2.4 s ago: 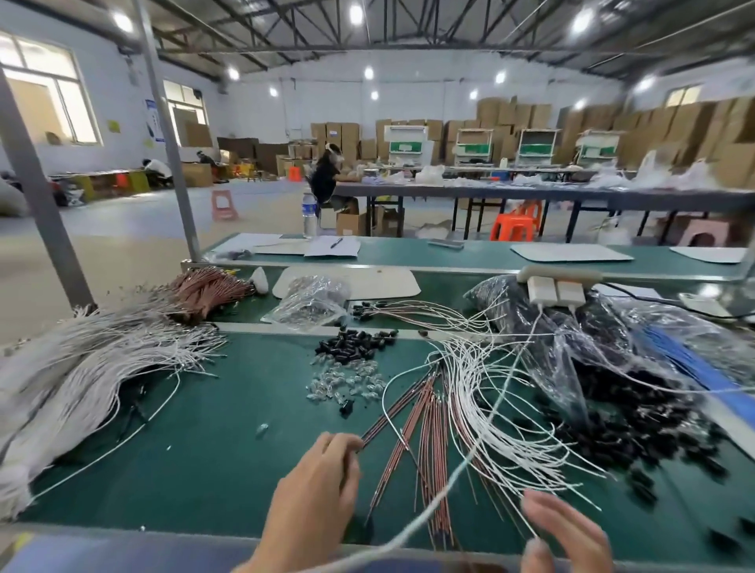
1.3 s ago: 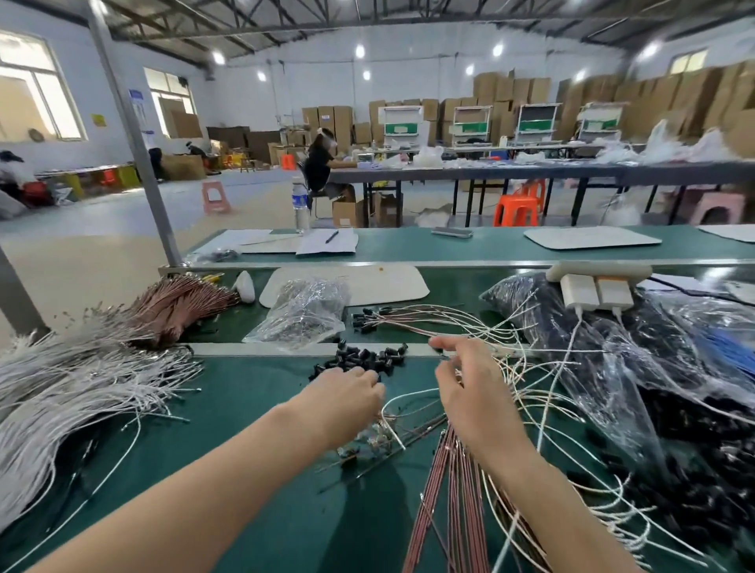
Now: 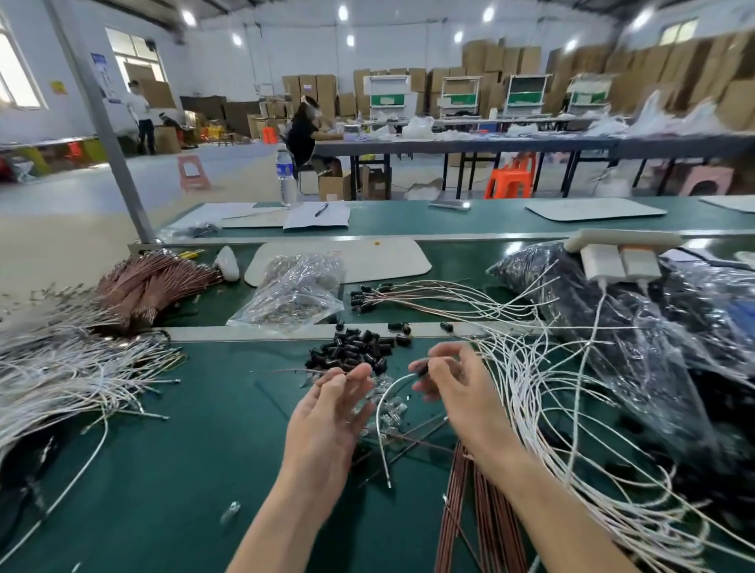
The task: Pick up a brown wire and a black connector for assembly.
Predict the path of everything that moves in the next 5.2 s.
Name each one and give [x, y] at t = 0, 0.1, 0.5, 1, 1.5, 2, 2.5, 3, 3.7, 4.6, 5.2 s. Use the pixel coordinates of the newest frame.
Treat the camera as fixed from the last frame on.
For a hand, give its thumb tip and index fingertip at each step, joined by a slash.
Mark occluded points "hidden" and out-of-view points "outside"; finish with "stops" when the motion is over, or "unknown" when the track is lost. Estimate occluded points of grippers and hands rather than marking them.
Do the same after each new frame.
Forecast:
brown wire: [313, 371] [300, 375] [310, 380] [288, 399] [296, 396] [300, 399] [302, 403] [358, 385] [447, 371] [533, 347] [460, 359]
black connector: [422, 371] [424, 387] [395, 389] [395, 388] [406, 378] [398, 382] [393, 386] [394, 388] [402, 383] [490, 356] [424, 388]
white wire: [410, 377] [410, 377] [410, 377] [410, 377] [410, 377] [410, 377] [410, 377] [410, 377] [410, 377] [333, 348] [318, 360]
left hand: [342, 374]/[348, 369] [349, 373]/[353, 369] [361, 377]/[367, 371] [368, 377]/[374, 376] [367, 377]/[373, 377] [371, 379]/[374, 378] [382, 381]/[387, 388] [377, 379]/[385, 385] [376, 379]/[387, 384] [325, 294]/[327, 296] [317, 362]/[320, 361]
right hand: [432, 358]/[426, 356] [434, 379]/[413, 372] [399, 384]/[387, 371] [403, 380]/[391, 372] [420, 373]/[404, 366] [412, 373]/[395, 371] [407, 380]/[391, 375] [406, 380]/[392, 375] [415, 376]/[399, 366] [503, 346]/[482, 346] [427, 375]/[417, 377]

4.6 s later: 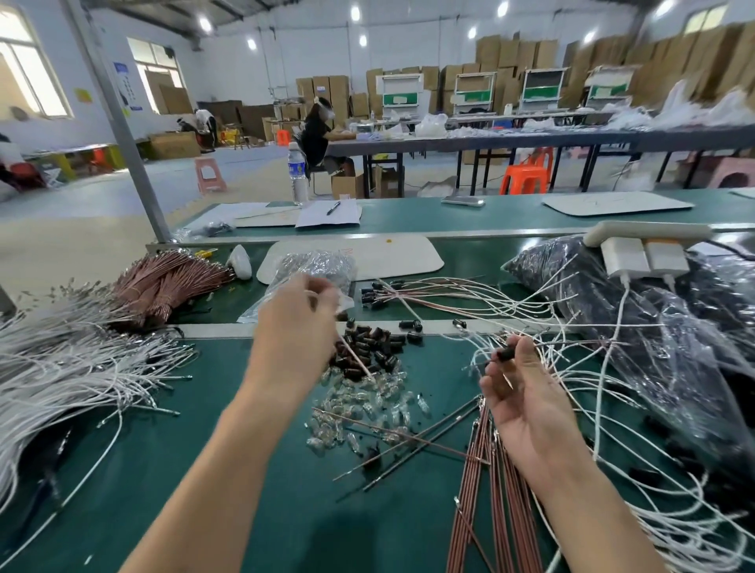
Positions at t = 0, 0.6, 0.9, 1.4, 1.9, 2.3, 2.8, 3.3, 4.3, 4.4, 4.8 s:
brown wire: [552, 343] [475, 354] [486, 361] [495, 361] [488, 363] [477, 361] [460, 359] [429, 360] [404, 358] [404, 358] [357, 317]
black connector: [506, 352] [437, 384] [442, 375] [448, 364] [440, 368] [428, 375] [427, 373] [386, 368] [327, 358] [329, 359] [324, 351]
white wire: [342, 339] [329, 353] [328, 353] [326, 352] [333, 356] [332, 361] [350, 360] [360, 367] [441, 352] [446, 351] [401, 259]
left hand: [336, 287]/[338, 290] [328, 356]/[331, 356] [339, 360]/[344, 361] [338, 364]/[346, 366] [346, 367]/[352, 370] [347, 367]/[353, 371] [381, 374]/[383, 372] [376, 373]/[385, 365] [305, 355]/[312, 357] [305, 357]/[310, 359] [310, 362]/[322, 360]
right hand: [520, 341]/[498, 342] [440, 371]/[430, 373] [450, 369]/[437, 363] [457, 365]/[444, 349] [450, 370]/[437, 353] [438, 376]/[420, 354] [439, 373]/[432, 364] [450, 364]/[444, 365] [596, 344]/[587, 341] [604, 344]/[594, 339] [456, 370]/[438, 352]

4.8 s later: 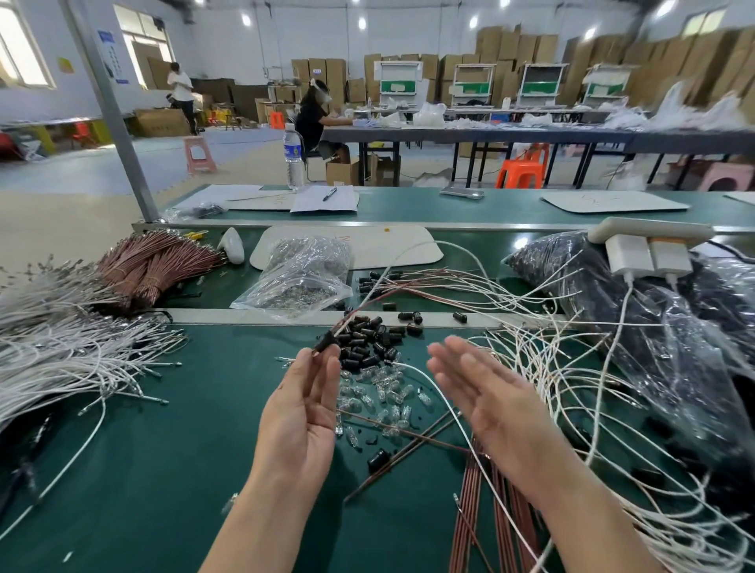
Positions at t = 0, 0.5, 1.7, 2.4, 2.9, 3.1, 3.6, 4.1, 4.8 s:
brown wire: [360, 307] [470, 341] [476, 352] [492, 354] [509, 347] [507, 347] [508, 356] [507, 357] [512, 381]
black connector: [324, 341] [424, 374] [413, 383] [437, 377] [443, 375] stops
white wire: [413, 247] [480, 278] [478, 278] [486, 273] [487, 274] [487, 274] [499, 281] [493, 282] [530, 344]
left hand: [310, 353]/[321, 351] [399, 389]/[406, 387] [405, 389]/[411, 386] [409, 390]/[415, 385] [395, 388]/[407, 380] [394, 386]/[405, 383] [399, 387]/[406, 387] [403, 387]/[411, 392] [399, 384]/[410, 398]
right hand: [461, 365]/[443, 346] [437, 369]/[427, 354] [418, 377]/[405, 364] [419, 385]/[428, 370] [421, 383]/[429, 366] [419, 382]/[430, 366] [418, 389]/[427, 358] [415, 395]/[424, 346] [418, 386]/[425, 344]

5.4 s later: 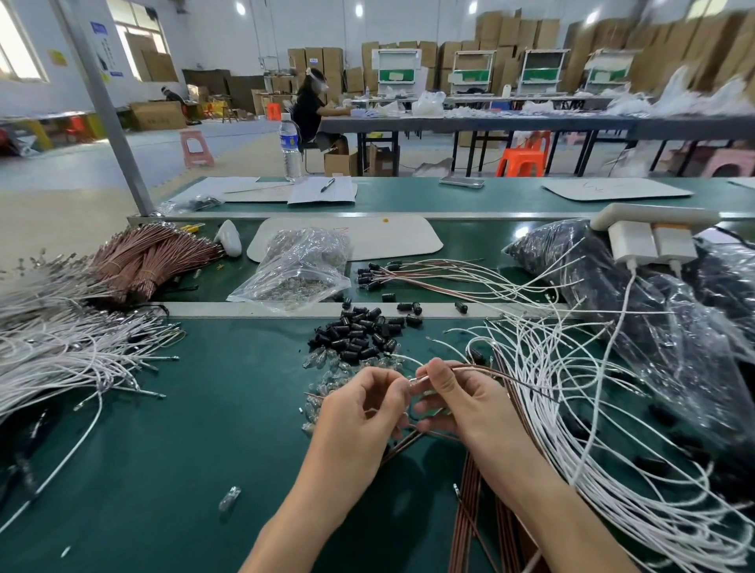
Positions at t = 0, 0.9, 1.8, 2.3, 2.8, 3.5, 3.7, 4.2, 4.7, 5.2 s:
brown wire: [507, 377] [505, 387] [509, 390] [517, 395] [522, 396] [511, 395] [511, 396] [507, 392] [502, 392] [492, 381]
black connector: [444, 370] [442, 373] [441, 372] [457, 366] [462, 364] [455, 365] [455, 366] [455, 368] [450, 372] [432, 361]
white wire: [525, 382] [523, 400] [521, 412] [527, 416] [534, 412] [526, 406] [526, 408] [522, 408] [520, 406] [516, 400]
small clear bulb: [230, 499] [230, 499] [230, 499] [274, 411] [311, 336] [410, 365] [413, 369] [412, 375] [410, 379] [393, 373]
left hand: [404, 381]/[414, 392] [404, 379]/[416, 386] [387, 381]/[393, 389] [266, 464]/[265, 471] [313, 321]/[323, 323] [405, 374]/[408, 355] [409, 378]/[413, 362] [410, 385]/[414, 367] [411, 389]/[416, 371] [399, 379]/[399, 370]
right hand: [428, 355]/[407, 373] [411, 376]/[404, 389] [408, 377]/[402, 379] [429, 371]/[421, 378] [435, 363]/[428, 368] [428, 362]/[420, 369] [430, 363]/[421, 371] [427, 370]/[416, 371] [421, 374]/[408, 378] [439, 355]/[417, 362]

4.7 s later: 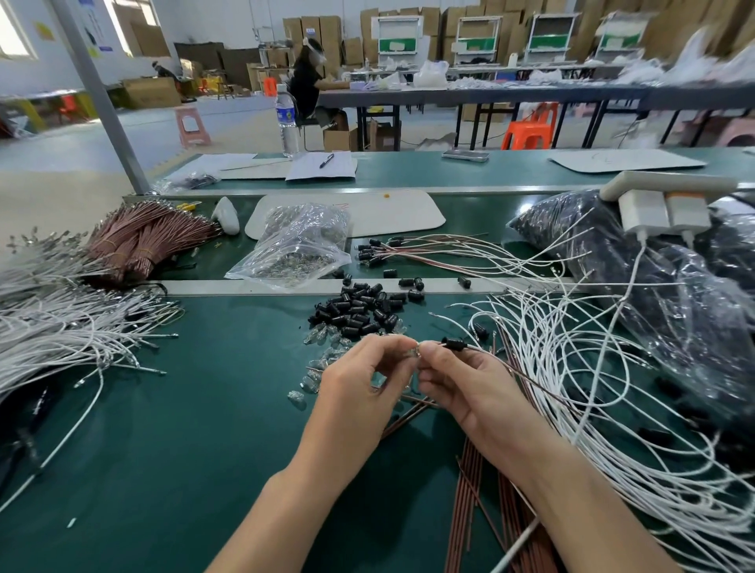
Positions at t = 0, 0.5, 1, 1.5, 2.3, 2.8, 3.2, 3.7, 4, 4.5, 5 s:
brown wire: [507, 364] [497, 353] [499, 353] [503, 353] [491, 355] [485, 357] stops
black connector: [453, 345] [434, 334] [418, 343] [415, 343] [384, 356] [375, 354] stops
small clear bulb: [412, 352] [394, 346] [401, 349] [399, 344] hidden hidden [367, 345] [363, 349] hidden hidden hidden
left hand: [414, 363]/[419, 344] [401, 353]/[401, 344] [407, 357]/[409, 344] [411, 350]/[408, 339] [401, 355]/[399, 352] [393, 352]/[382, 362] [399, 344]/[391, 348] [391, 349]/[381, 364] [391, 350]/[381, 368] [389, 342]/[382, 372] [395, 343]/[386, 366]
right hand: [423, 347]/[411, 352] [442, 328]/[420, 335] [426, 340]/[402, 333] [432, 339]/[422, 328] [421, 348]/[413, 348] [412, 352]/[404, 348] [414, 352]/[413, 350] [408, 357]/[410, 353] [407, 360]/[406, 357] [416, 347]/[398, 344] [424, 346]/[405, 345]

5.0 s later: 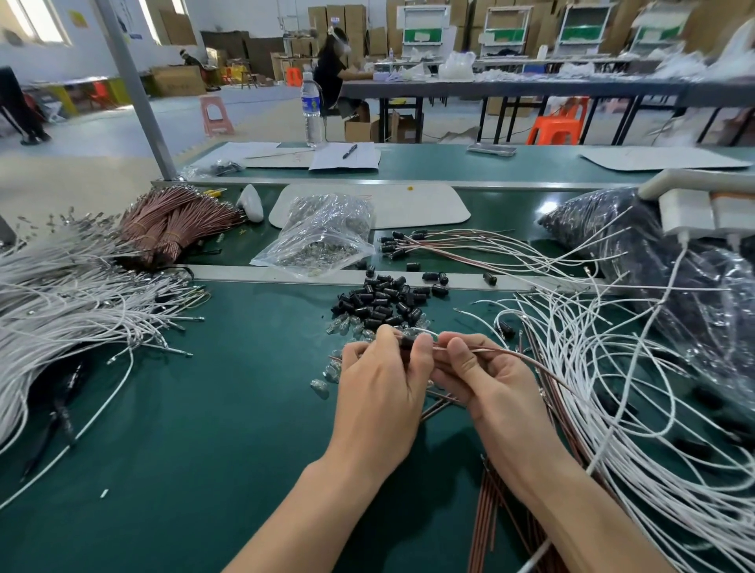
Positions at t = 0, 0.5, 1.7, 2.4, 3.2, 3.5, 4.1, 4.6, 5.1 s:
brown wire: [519, 357] [526, 366] [533, 372] [531, 363] [530, 369] [530, 367] [513, 375] [491, 410] [503, 405]
black connector: [406, 344] [419, 339] [431, 340] [439, 333] [439, 334] [423, 339] [419, 341] [410, 341] [413, 344]
white wire: [549, 378] [554, 387] [557, 391] [555, 385] [554, 389] [556, 388] [541, 399] [520, 435] [531, 431]
left hand: [425, 337]/[413, 359] [436, 341]/[435, 330] [412, 326]/[450, 329] [430, 334]/[436, 322] [435, 342]/[435, 330] [440, 331]/[435, 330] [432, 335]/[448, 367] [412, 334]/[430, 381] [402, 336]/[434, 386]
right hand: [455, 341]/[434, 339] [456, 336]/[436, 335] [447, 343]/[423, 341] [453, 335]/[438, 328] [455, 337]/[450, 337] [446, 333]/[423, 328] [443, 336]/[406, 331] [432, 335]/[394, 332] [418, 342]/[394, 335]

